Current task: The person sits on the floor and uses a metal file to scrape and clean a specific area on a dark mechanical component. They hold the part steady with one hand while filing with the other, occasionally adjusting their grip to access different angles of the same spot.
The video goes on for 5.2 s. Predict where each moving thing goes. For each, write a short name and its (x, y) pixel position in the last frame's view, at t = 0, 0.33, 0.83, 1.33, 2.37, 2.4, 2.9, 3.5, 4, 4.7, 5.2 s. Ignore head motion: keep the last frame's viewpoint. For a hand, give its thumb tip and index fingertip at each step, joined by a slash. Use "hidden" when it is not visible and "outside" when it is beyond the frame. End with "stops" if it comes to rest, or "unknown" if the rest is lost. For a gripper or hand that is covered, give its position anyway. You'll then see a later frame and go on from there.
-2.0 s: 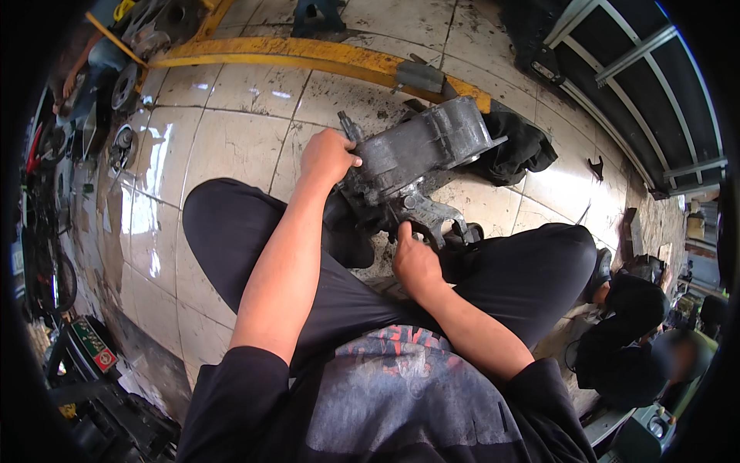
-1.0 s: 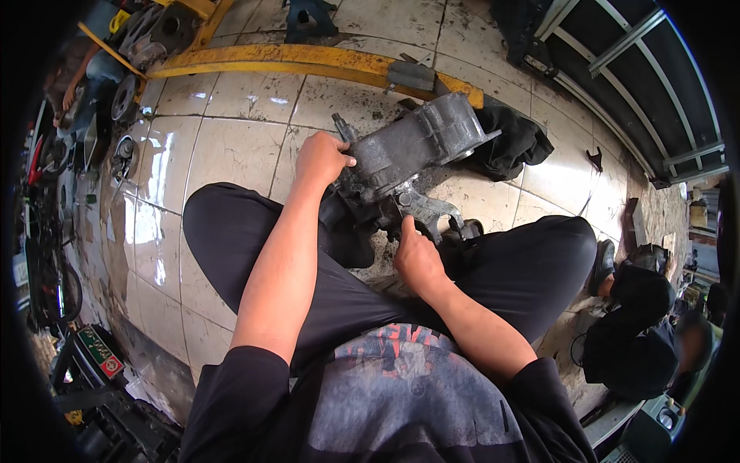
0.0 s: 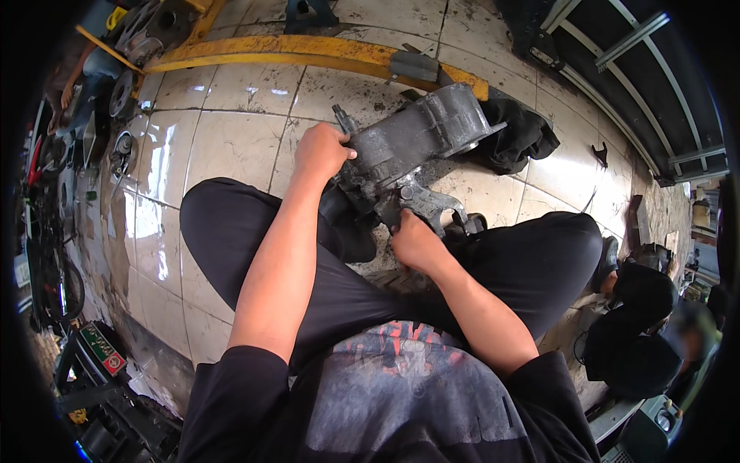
flat metal scraper file: (393, 219) (394, 219) (391, 217) (387, 219) (413, 222) (411, 220) (401, 222) (388, 210) (421, 233) (421, 229) (442, 246)
right hand: (395, 227)/(400, 225) (396, 229)/(401, 230) (393, 227)/(399, 227) (389, 230)/(392, 235) (414, 241)/(420, 227) (413, 242)/(418, 228) (400, 249)/(412, 233) (391, 237)/(399, 207) (423, 259)/(431, 241) (418, 257)/(431, 236) (445, 267)/(441, 234)

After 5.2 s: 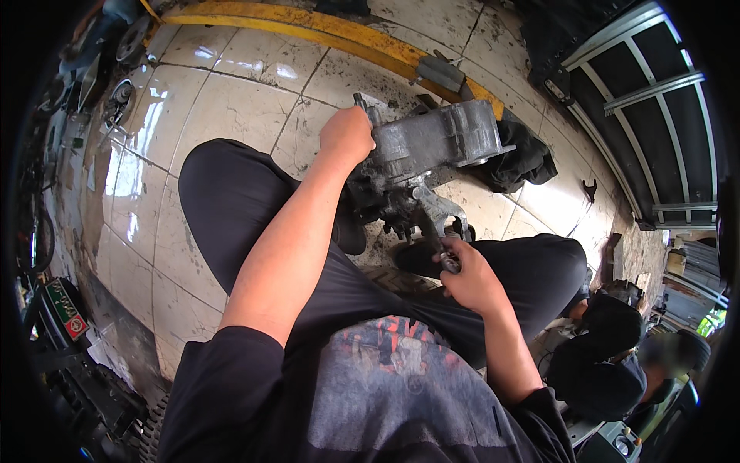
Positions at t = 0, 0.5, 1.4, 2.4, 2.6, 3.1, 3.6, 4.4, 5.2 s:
flat metal scraper file: (441, 250) (423, 246) (418, 244) (404, 234) (408, 238) (410, 243) (412, 239) (409, 231) (407, 232)
left hand: (370, 146)/(367, 127) (368, 144)/(362, 133) (370, 148)/(359, 138) (394, 207)/(404, 224) (402, 213)/(411, 231) (397, 212)/(410, 227) (401, 219)/(417, 236) stops
right hand: (442, 270)/(441, 238) (424, 275)/(430, 244) (417, 269)/(427, 233) (405, 245)/(403, 256) (406, 252)/(401, 262) (413, 247)/(412, 253) (415, 243)/(413, 255) (411, 234)/(404, 245) (409, 240)/(405, 250)

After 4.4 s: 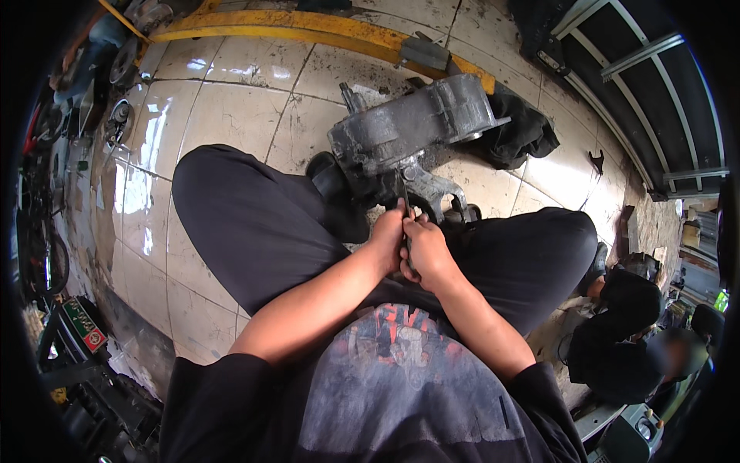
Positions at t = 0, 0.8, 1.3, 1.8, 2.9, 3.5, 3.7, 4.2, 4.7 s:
left hand: (401, 200)/(415, 219) (400, 206)/(420, 222) (396, 207)/(411, 226) (372, 143)/(372, 100) (374, 151)/(371, 109) (368, 149)/(370, 109) stops
right hand: (408, 219)/(402, 231) (407, 226)/(404, 237) (405, 226)/(401, 237) (427, 245)/(427, 217) (421, 248)/(418, 219) (419, 241)/(419, 211) (416, 247)/(417, 214) (412, 243)/(411, 209) (415, 252)/(412, 220)

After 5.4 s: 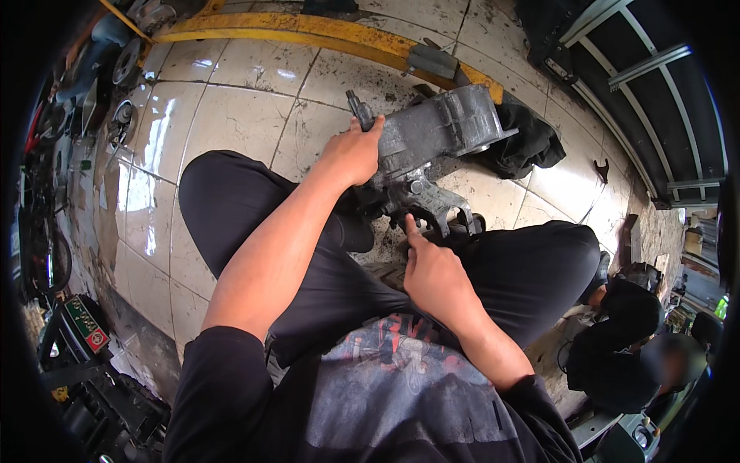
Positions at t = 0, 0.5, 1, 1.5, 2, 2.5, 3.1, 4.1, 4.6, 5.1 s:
flat metal scraper file: (406, 220) (393, 218) (408, 228) (402, 231) (398, 217) (418, 229) (420, 232) (431, 230) (433, 239) (420, 232)
left hand: (362, 152)/(376, 116) (362, 150)/(377, 116) (360, 151)/(377, 118) (359, 151)/(376, 116) (358, 150)/(376, 114) (364, 152)/(376, 114) (372, 162)/(376, 117) (362, 160)/(359, 143) stops
right hand: (412, 255)/(410, 223) (412, 260)/(407, 216) (422, 263)/(413, 226) (420, 278)/(413, 237) (415, 274)/(408, 228) (427, 272)/(427, 235) (421, 273)/(430, 234) (435, 271)/(438, 232) (436, 278)/(442, 242) (427, 266)/(431, 231)

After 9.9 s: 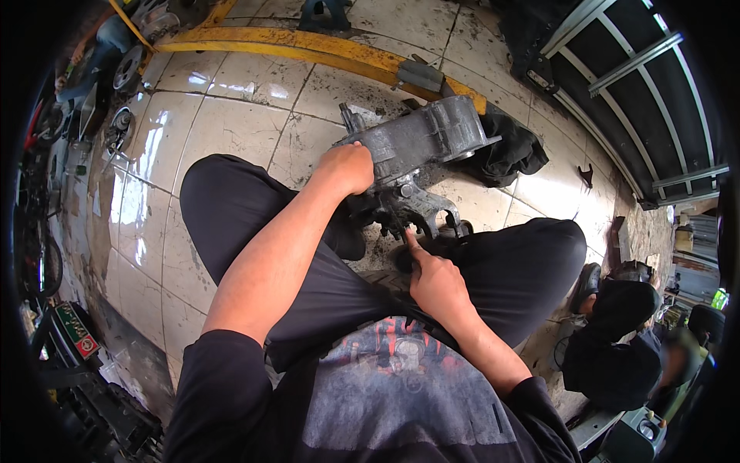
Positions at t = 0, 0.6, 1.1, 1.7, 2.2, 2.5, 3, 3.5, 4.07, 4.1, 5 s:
flat metal scraper file: (404, 229) (404, 228) (382, 214) (381, 218) (372, 208) (373, 209) (378, 214) (384, 209) stops
right hand: (420, 267)/(411, 229) (416, 259)/(408, 230) (409, 252)/(389, 222) (408, 240)/(389, 222) (398, 218)/(386, 211) (396, 218)/(391, 217) (394, 224)/(392, 223) (396, 220)/(400, 218) (400, 213)/(402, 207) (402, 211)/(404, 204) (402, 207)/(402, 208)

